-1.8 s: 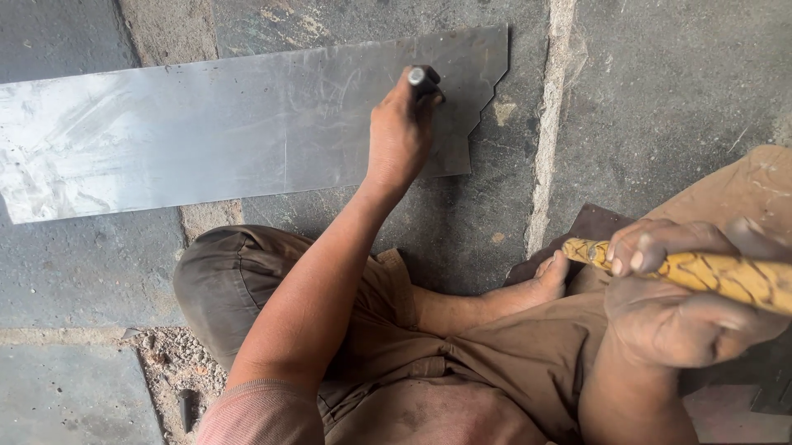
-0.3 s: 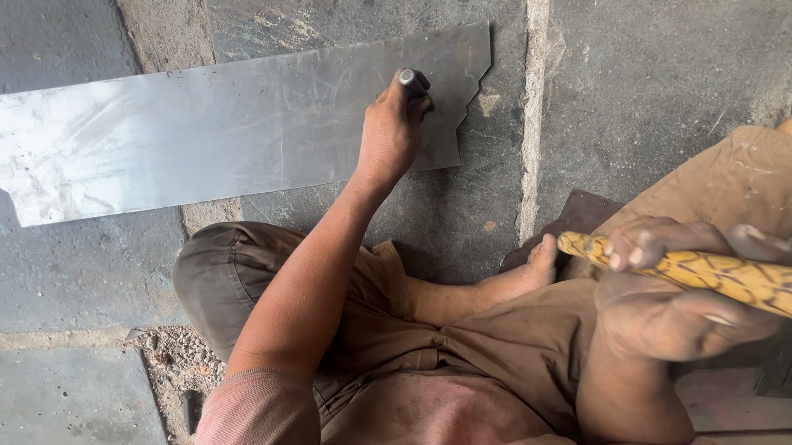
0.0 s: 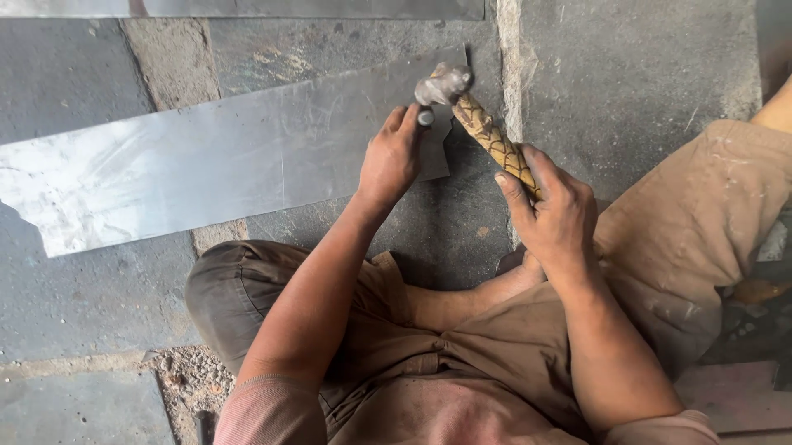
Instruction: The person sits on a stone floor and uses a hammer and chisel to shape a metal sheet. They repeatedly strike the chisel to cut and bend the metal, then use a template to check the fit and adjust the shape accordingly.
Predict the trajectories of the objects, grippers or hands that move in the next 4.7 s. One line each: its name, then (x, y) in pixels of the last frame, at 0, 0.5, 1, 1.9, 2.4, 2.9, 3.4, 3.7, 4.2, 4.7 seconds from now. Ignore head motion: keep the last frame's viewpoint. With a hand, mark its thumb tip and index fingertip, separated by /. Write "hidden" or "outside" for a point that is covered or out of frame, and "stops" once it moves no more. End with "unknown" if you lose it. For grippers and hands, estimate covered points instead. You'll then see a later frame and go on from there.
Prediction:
hammer with yellow patterned handle: (488, 133) (500, 131) (578, 140) stops
dark pointed steel punch (chisel): (423, 119) (398, 117) hidden hidden hidden (492, 209) stops
long shiny metal sheet with notched ends: (235, 158) (235, 158) (232, 150) (244, 150) (239, 260) (199, 284) (118, 248) (43, 171) (219, 179) (274, 177)
left hand: (420, 127)/(417, 107) (406, 117)/(390, 105) (419, 134)/(415, 130) (420, 54)/outside (439, 183)/(438, 156) (200, 208)/(124, 187) (193, 245)/(145, 231) (150, 228)/(93, 217) (304, 138)/(259, 127) (412, 181)/(403, 138)
right hand: (504, 176)/(526, 148) (509, 154)/(527, 153) (448, 184)/(460, 152) (398, 191)/(400, 144) (484, 162)/(433, 151) (409, 214)/(415, 150) (104, 287)/(81, 246) (94, 161)/outside (487, 131)/(496, 94) (459, 172)/(498, 118)

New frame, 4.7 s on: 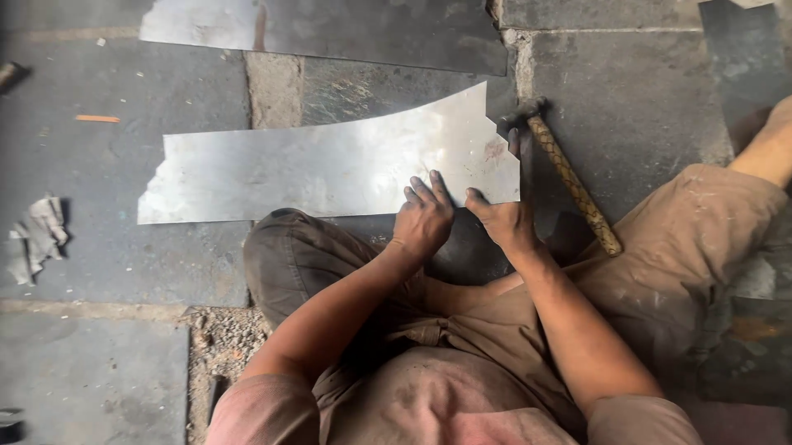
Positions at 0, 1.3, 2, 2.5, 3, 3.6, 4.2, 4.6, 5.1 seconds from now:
long shiny metal sheet with notched ends: (334, 169) (492, 154) (680, 198) (666, 281) hidden hidden hidden hidden hidden
long notched metal sheet with rust streak: (328, 27) (328, 27) (328, 27) (328, 27) (328, 27) (328, 27) (346, 41) (304, 71) (316, 107)
left hand: (433, 205)/(430, 170) (359, 165)/(334, 173) (392, 184)/(366, 180) (403, 163)/(406, 165) (671, 342)/(655, 320) (430, 150)/(420, 144) (413, 105)/(398, 99) (399, 99)/(385, 92) (431, 109)/(420, 101)
right hand: (472, 192)/(504, 152) (600, 145)/(610, 145) outside (783, 371)/outside unknown

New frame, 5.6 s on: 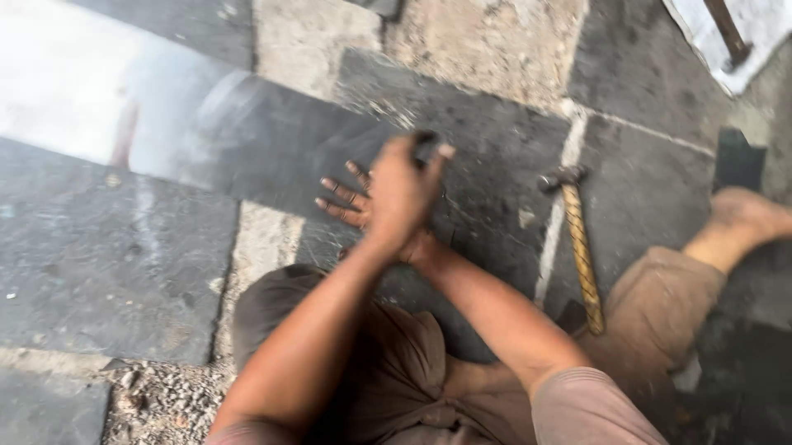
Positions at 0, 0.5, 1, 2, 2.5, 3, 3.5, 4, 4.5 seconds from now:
hammer with yellow patterned handle: (580, 250) (580, 250) (542, 239) (516, 219) (524, 214) (519, 204) (524, 239) (528, 248) (525, 235)
long notched metal sheet with rust streak: (204, 124) (274, 177) (285, 153) (329, 155) stops
left hand: (450, 150)/(430, 135) (455, 191)/(433, 149) (437, 210)/(412, 129) (433, 216)/(405, 142) (430, 223)/(404, 145) (423, 216)/(397, 140) (421, 209)/(394, 133) (423, 197)/(395, 121) (420, 189)/(392, 112)
right hand: (337, 255)/(324, 202) (426, 251)/(434, 231) (532, 250)/(555, 245) (515, 248)/(532, 212) (519, 240)/(537, 208) (504, 226)/(526, 188) (509, 259)/(529, 223) (514, 259)/(531, 228) (513, 251)/(533, 221)

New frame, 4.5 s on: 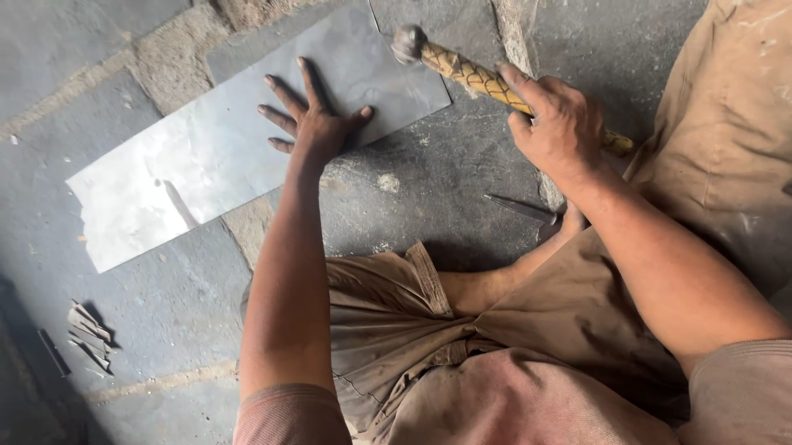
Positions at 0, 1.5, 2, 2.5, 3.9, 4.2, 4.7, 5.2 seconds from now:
hammer with yellow patterned handle: (501, 90) outside (597, 172) (536, 169) (358, 93) (349, 97) (356, 116) (357, 120)
long notched metal sheet with rust streak: (254, 138) (377, 105) (445, 72) (503, 17) outside stops
left hand: (375, 115)/(300, 61) (520, 90)/(437, 36) (330, 114)/(261, 114) (439, 107)/(387, 98) (455, 148)/(414, 102) (458, 147)/(416, 100) (459, 162)/(412, 114) (460, 164)/(412, 115)
right hand: (513, 113)/(507, 65) (561, 70)/(572, 72) (497, 177)/(501, 177) (450, 173)/(450, 172) (379, 105)/(360, 68) (375, 109)/(354, 76) (379, 128)/(354, 95) (379, 125)/(354, 96)

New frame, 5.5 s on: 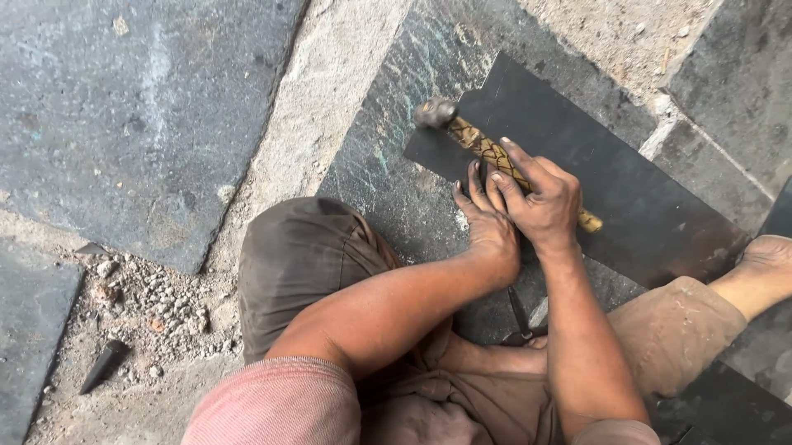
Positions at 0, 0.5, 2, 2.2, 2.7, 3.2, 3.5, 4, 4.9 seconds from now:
hammer with yellow patterned handle: (500, 158) (481, 181) (536, 121) (540, 185) (505, 383) (476, 396) stops
long notched metal sheet with rust streak: (582, 176) (582, 176) (582, 176) (582, 176) (620, 191) (591, 175) (594, 181) (632, 206) (638, 217)
left hand: (500, 247)/(498, 186) (494, 252)/(499, 197) (496, 225)/(504, 169) (511, 214)/(511, 171) (521, 132)/(474, 103) (450, 103)/(398, 77) (464, 106)/(413, 105) (530, 138)/(499, 115) (506, 305)/(523, 289)
right hand: (499, 176)/(509, 141) (488, 193)/(489, 159) (525, 147)/(555, 127) (533, 201)/(557, 178) (496, 414)/(519, 358) (538, 333)/(548, 328) (582, 288)/(578, 285) (560, 259)/(584, 255) (587, 273)/(598, 264)

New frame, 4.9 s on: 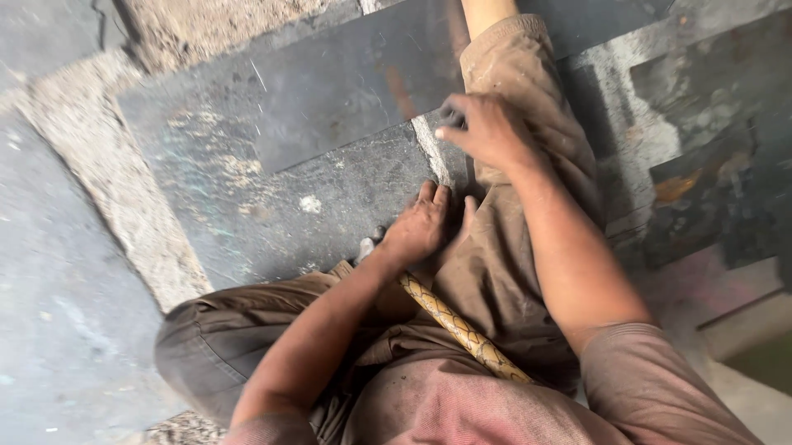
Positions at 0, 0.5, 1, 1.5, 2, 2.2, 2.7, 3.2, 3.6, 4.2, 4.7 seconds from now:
rusty brown stepped metal template: (468, 185) (466, 166) (393, 182) (362, 174) (306, 124) (307, 123) (317, 144) (303, 116) stops
left hand: (442, 213)/(445, 187) (434, 195)/(415, 183) (331, 214)/(319, 203) (335, 198)/(305, 187) (250, 171)/(238, 166) (266, 155)/(258, 158) (291, 197)/(279, 183) (278, 190)/(290, 165) (279, 192)/(286, 170) (286, 205)/(283, 170) (290, 215)/(280, 173)
right hand: (442, 134)/(445, 117) (438, 122)/(449, 108) (414, 152)/(423, 146) (379, 119)/(389, 95) (366, 105)/(377, 71) (371, 132)/(374, 74) (389, 197)/(384, 113) (395, 171)/(381, 108) (398, 179)/(381, 124) (392, 177)/(377, 123) (398, 169)/(374, 121)

